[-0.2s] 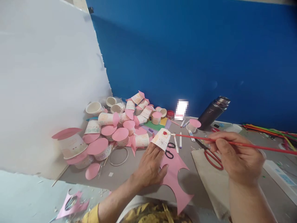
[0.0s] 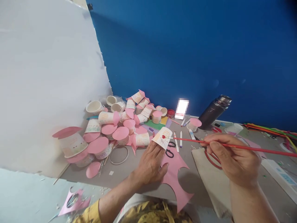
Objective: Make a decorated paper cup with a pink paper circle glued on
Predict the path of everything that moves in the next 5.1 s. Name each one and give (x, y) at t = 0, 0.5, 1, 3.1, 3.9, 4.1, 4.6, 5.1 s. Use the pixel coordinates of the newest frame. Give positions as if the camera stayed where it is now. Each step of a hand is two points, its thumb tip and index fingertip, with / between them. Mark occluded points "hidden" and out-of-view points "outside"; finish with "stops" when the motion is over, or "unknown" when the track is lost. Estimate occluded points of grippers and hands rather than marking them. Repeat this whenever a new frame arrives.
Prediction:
white decorated paper cup: (163, 138) (164, 138) (164, 138) (149, 136) (170, 152) (173, 145) (174, 127) (173, 127)
long red paintbrush: (231, 146) (229, 144) (230, 143) (178, 96) stops
left hand: (165, 163)/(169, 147) (166, 164)/(170, 147) (166, 164)/(170, 147) (135, 140)/(144, 134) (155, 146)/(169, 147) (155, 144)/(166, 146) (157, 161)/(157, 160) (158, 167)/(159, 165)
right hand: (211, 143)/(206, 143) (208, 142)/(203, 142) (211, 140)/(207, 141) (179, 112)/(180, 110) (183, 150)/(176, 141) (188, 140)/(183, 135) (173, 125)/(178, 123) (170, 124)/(176, 124)

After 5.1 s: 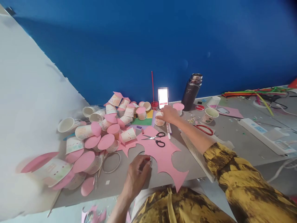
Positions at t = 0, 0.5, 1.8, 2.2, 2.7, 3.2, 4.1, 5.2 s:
white marker with orange tip: (168, 131) (168, 131) (173, 123) (176, 123) (185, 113) (179, 119) (189, 111) (186, 114)
small black-handled scissors: (157, 139) (157, 139) (157, 139) (157, 139) (158, 129) (150, 129) (144, 129) (144, 129)
left hand: (149, 162)/(151, 159) (155, 168)/(158, 162) (163, 154)/(163, 152) (157, 140)/(159, 142) (159, 134)/(161, 129) (151, 133)/(151, 132) (160, 143)/(163, 147) (162, 144)/(164, 145)
right hand: (154, 117)/(161, 115) (172, 127)/(168, 127) (173, 123)/(168, 123) (173, 121)/(172, 125) (184, 111)/(180, 112) (176, 118)/(173, 119) (190, 106)/(185, 109) (185, 110)/(181, 114)

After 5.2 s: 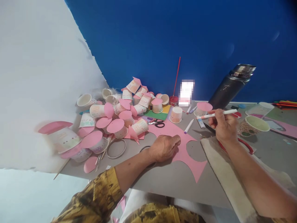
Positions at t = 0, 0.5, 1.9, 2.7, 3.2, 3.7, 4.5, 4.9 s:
white marker with orange tip: (217, 114) (219, 112) (225, 111) (225, 111) (193, 123) (199, 123) (191, 128) (191, 127)
metal ring: (148, 155) (148, 155) (148, 155) (150, 156) (180, 139) stops
left hand: (174, 144)/(177, 146) (179, 143)/(177, 148) (180, 135)/(174, 143) (150, 163)/(149, 139) (176, 146)/(181, 124) (177, 147)/(179, 127) (178, 148)/(178, 129) (175, 148)/(176, 131)
right hand: (218, 108)/(208, 114) (220, 107)/(209, 113) (226, 106)/(215, 110) (226, 105)/(215, 110) (190, 127)/(187, 123) (193, 127)/(192, 124) (189, 135)/(187, 131) (189, 135)/(187, 131)

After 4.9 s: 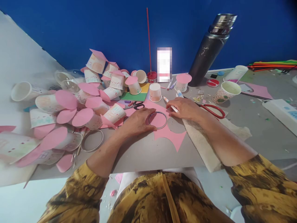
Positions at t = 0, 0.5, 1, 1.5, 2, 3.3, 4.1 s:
white marker with orange tip: (171, 105) (171, 105) (171, 105) (171, 105) (169, 105) (173, 98) (146, 109)
left hand: (155, 128)/(156, 111) (151, 118)/(156, 109) (155, 128)/(157, 112) (155, 127)/(157, 113) (152, 116)/(154, 111) (172, 143)/(167, 130) (176, 145)/(165, 134)
right hand: (169, 113)/(167, 109) (169, 112)/(167, 109) (169, 113)/(167, 109) (169, 112)/(167, 109) (168, 113)/(166, 109) (170, 95)/(171, 98) (140, 108)/(147, 110)

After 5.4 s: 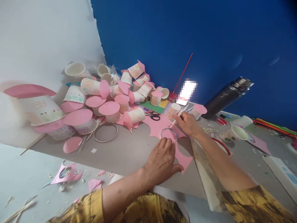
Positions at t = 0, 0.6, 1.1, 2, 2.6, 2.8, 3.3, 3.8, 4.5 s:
white marker with orange tip: (178, 116) (192, 136) (190, 147) (173, 150) (207, 160) (208, 160) (209, 141) (203, 134) (210, 145)
metal ring: (169, 136) (170, 136) (172, 137) (172, 136) (171, 137) (173, 138) (143, 146) (144, 140) (144, 140)
left hand: (184, 171)/(174, 149) (180, 161)/(176, 151) (164, 149)/(176, 138) (167, 140)/(175, 127) (163, 140)/(164, 143) (160, 137)/(163, 142) (132, 153)/(136, 156) (154, 156)/(161, 158) (163, 157)/(163, 163)
right hand: (174, 115)/(177, 121) (189, 134)/(186, 136) (186, 144)/(183, 146) (168, 149)/(166, 146) (202, 158)/(201, 158) (204, 157)/(202, 157) (205, 154)/(204, 143) (201, 147)/(200, 141) (180, 158)/(184, 156)

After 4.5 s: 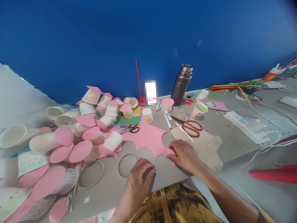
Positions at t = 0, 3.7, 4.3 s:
pink paper sheet with cutouts: (150, 139) (133, 117) (133, 120)
left hand: (152, 167)/(155, 170) (134, 130)/(129, 138) (137, 134)/(130, 145)

